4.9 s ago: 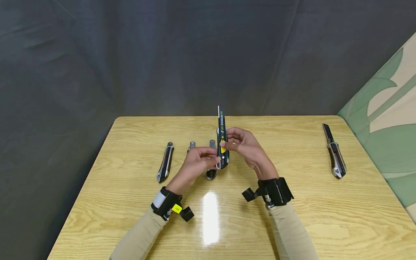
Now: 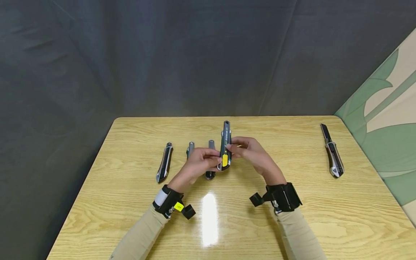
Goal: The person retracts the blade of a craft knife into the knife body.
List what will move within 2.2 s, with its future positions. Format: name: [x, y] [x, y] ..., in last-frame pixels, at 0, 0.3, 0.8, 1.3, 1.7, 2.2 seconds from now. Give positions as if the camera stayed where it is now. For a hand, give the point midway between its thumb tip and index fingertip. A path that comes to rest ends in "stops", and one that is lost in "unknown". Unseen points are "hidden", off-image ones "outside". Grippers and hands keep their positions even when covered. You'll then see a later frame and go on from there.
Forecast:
black craft knife with yellow slider: [226, 147] [230, 151] [231, 157] [232, 158] stops
left hand: [227, 157] [230, 162] [233, 175] stops
right hand: [232, 144] [238, 144] [239, 150] stops

